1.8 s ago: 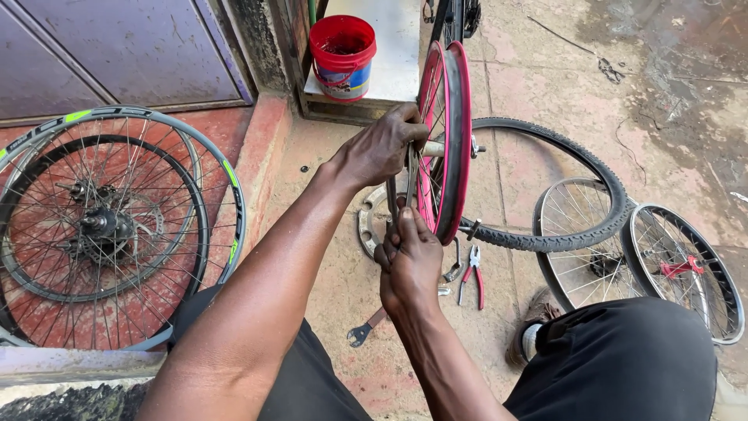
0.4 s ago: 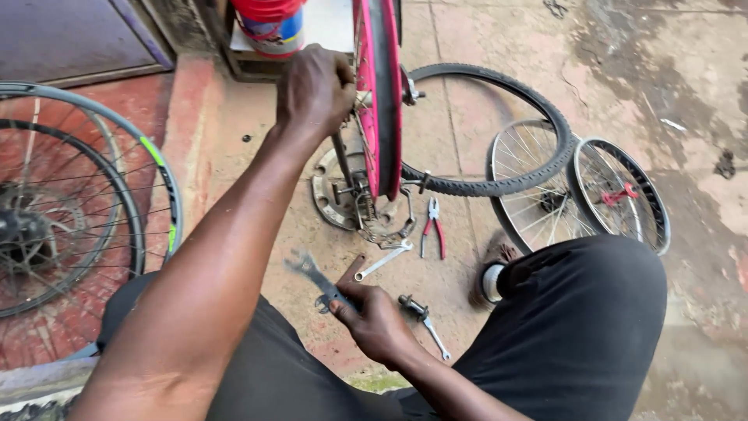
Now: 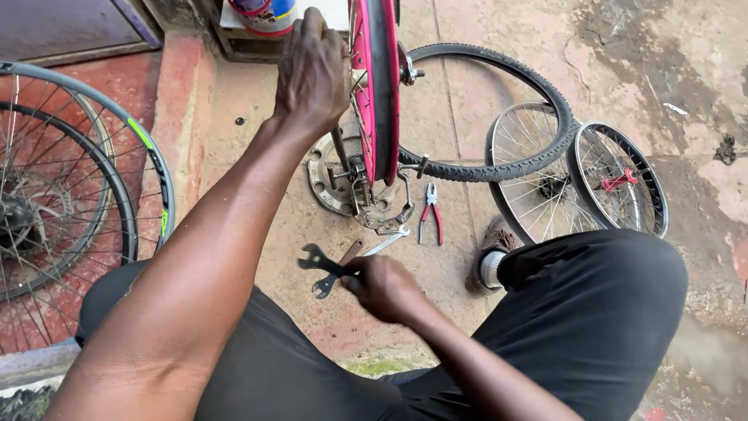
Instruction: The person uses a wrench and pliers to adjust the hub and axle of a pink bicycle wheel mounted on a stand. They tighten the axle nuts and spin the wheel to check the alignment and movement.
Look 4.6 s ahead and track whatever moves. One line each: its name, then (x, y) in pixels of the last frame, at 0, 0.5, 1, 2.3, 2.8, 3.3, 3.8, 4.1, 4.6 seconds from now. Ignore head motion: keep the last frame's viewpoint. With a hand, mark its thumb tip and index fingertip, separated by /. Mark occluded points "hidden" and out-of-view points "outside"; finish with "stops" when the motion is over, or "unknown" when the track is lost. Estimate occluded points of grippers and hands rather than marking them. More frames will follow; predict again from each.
pink bicycle wheel: (374, 82) (380, 81) (375, 59) (369, 59) (371, 59) (380, 76) stops
flat blue-grey cone wrench: (326, 263) (361, 260) (375, 258) stops
left hand: (336, 48)/(333, 60) (301, 23)/(306, 35) (357, 118)/(380, 113) (362, 81)/(354, 79) (380, 95)/(358, 92) (276, 23)/(279, 41) (312, 94)/(301, 101) (343, 190)/(339, 161) (352, 269)/(351, 264)
right hand: (343, 278)/(344, 281) (367, 258)/(372, 253) (439, 102)/(427, 118) (401, 92)/(403, 100) (392, 100)/(405, 111) (426, 45)/(422, 67) (429, 90)/(425, 111) (430, 170)/(429, 173) (413, 230)/(409, 241)

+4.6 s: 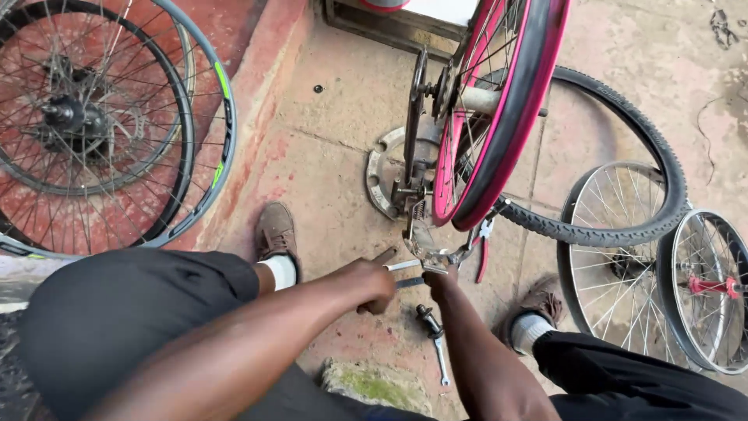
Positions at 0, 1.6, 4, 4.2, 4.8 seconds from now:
flat blue-grey cone wrench: (408, 282) (408, 282) (399, 312) (413, 308) (422, 310)
left hand: (377, 292)/(378, 284) (364, 274)/(367, 269) (373, 283)/(381, 267) (358, 288)/(364, 284) (393, 319)/(388, 317)
right hand: (451, 261)/(443, 269) (415, 274)/(423, 271) (439, 298)/(434, 289) (434, 310)/(446, 311) (445, 295)/(448, 296)

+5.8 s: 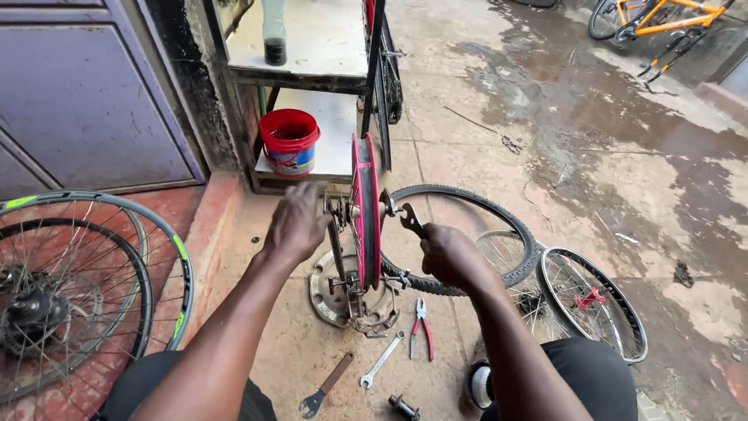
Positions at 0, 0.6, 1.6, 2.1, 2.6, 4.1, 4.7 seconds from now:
flat blue-grey cone wrench: (414, 223) (400, 216) (400, 226) (404, 231) (402, 229) (407, 231) (410, 349)
left hand: (327, 216)/(328, 190) (345, 244)/(334, 213) (341, 241)/(333, 213) (336, 239)/(331, 211) (348, 236)/(333, 205) (345, 232)/(337, 212) (334, 237)/(326, 217)
right hand: (430, 256)/(435, 252) (402, 236)/(398, 247) (415, 240)/(401, 252) (426, 234)/(412, 245) (422, 230)/(400, 247) (423, 237)/(419, 250) (418, 354)/(419, 366)

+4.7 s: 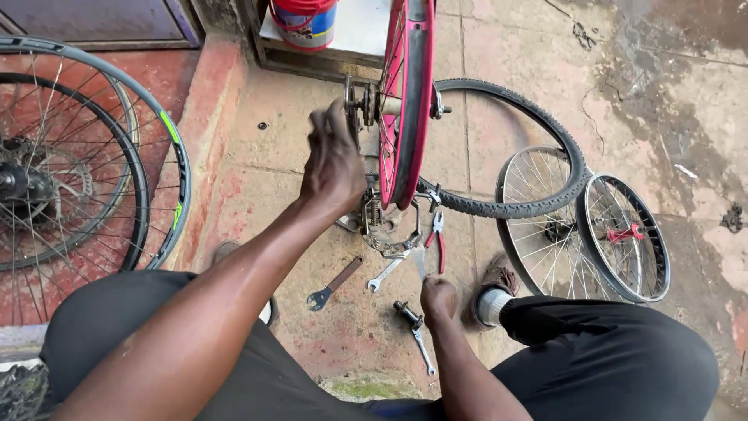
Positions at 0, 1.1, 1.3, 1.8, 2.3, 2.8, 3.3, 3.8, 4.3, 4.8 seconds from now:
flat blue-grey cone wrench: (421, 264) (366, 260) stops
left hand: (351, 137)/(343, 108) (273, 58)/(311, 54) (333, 129)/(346, 127) (373, 157)/(383, 153) (367, 143)/(379, 147) (367, 138)/(377, 145) (371, 134)/(377, 152) (356, 128)/(361, 129) (395, 165)/(391, 169) (386, 156)/(387, 158)
right hand: (429, 273)/(428, 283) (474, 149)/(463, 159) (417, 206)/(430, 193) (404, 189)/(419, 192) (401, 213)/(416, 197) (403, 217)/(418, 204) (405, 221)/(416, 209) (417, 208)/(430, 196) (405, 193)/(416, 178) (416, 164)/(418, 166)

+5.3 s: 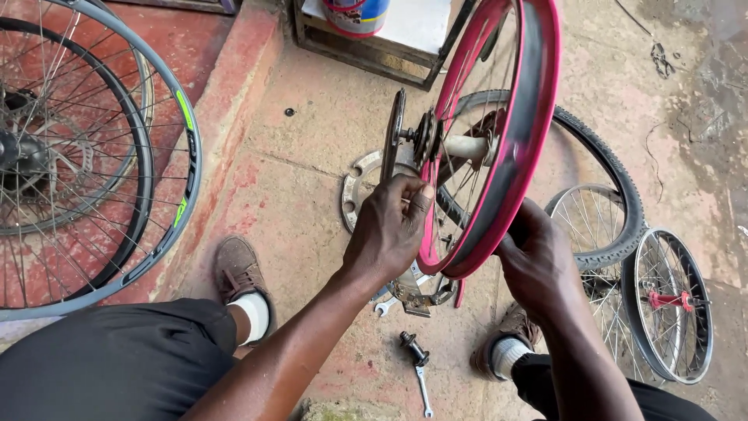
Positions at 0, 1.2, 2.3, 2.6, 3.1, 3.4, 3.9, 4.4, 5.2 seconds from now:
left hand: (427, 189)/(423, 196) (419, 192)/(438, 195) (428, 179)/(450, 187) (435, 191)/(436, 207) (418, 197)/(418, 187) (448, 185)/(429, 193) (420, 182)/(418, 183) (438, 185)/(429, 197) (450, 179)/(428, 194)
right hand: (483, 220)/(479, 216) (473, 218)/(473, 226) (479, 221)/(477, 227) (475, 221)/(474, 228) (475, 224)/(473, 227) (475, 221)/(472, 224) (479, 224)/(475, 229) stops

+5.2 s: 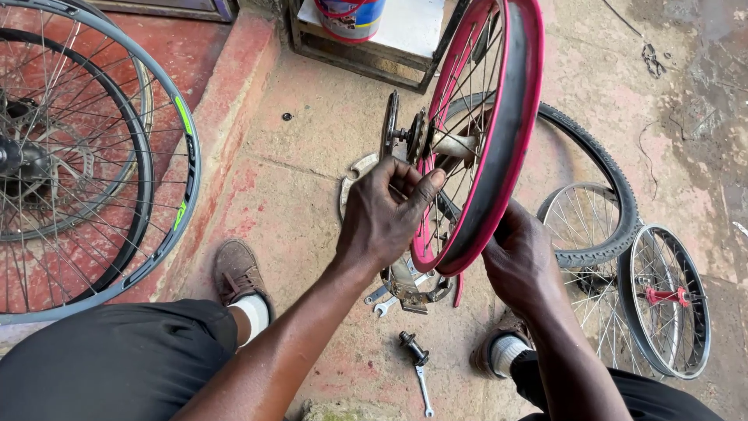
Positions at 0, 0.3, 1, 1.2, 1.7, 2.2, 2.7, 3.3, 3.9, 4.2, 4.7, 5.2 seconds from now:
pink bicycle wheel: (476, 140) (476, 139) (476, 140) (476, 138) (486, 132) (488, 130) (484, 130) (471, 133) (479, 141) (489, 139) (466, 143) (466, 143)
left hand: (440, 176)/(420, 192) (420, 201)/(421, 203) (432, 201)/(437, 200) (432, 203)/(433, 206) (405, 202)/(416, 206) (394, 232)/(411, 204) (374, 191)/(366, 201) (394, 190)/(413, 192) (383, 138)/(403, 144) (427, 134)/(441, 155) (349, 222)/(357, 231) (375, 297)/(368, 287)
right hand: (468, 219)/(465, 228) (460, 222)/(460, 227) (453, 226)/(458, 236) (449, 225)/(456, 231) (428, 232)/(439, 224) (437, 224)/(441, 210) (460, 218)/(462, 229) (587, 204)/(500, 205) (445, 266)/(489, 243) (496, 234)/(492, 251) (506, 248)/(508, 242) (408, 297)/(407, 291)

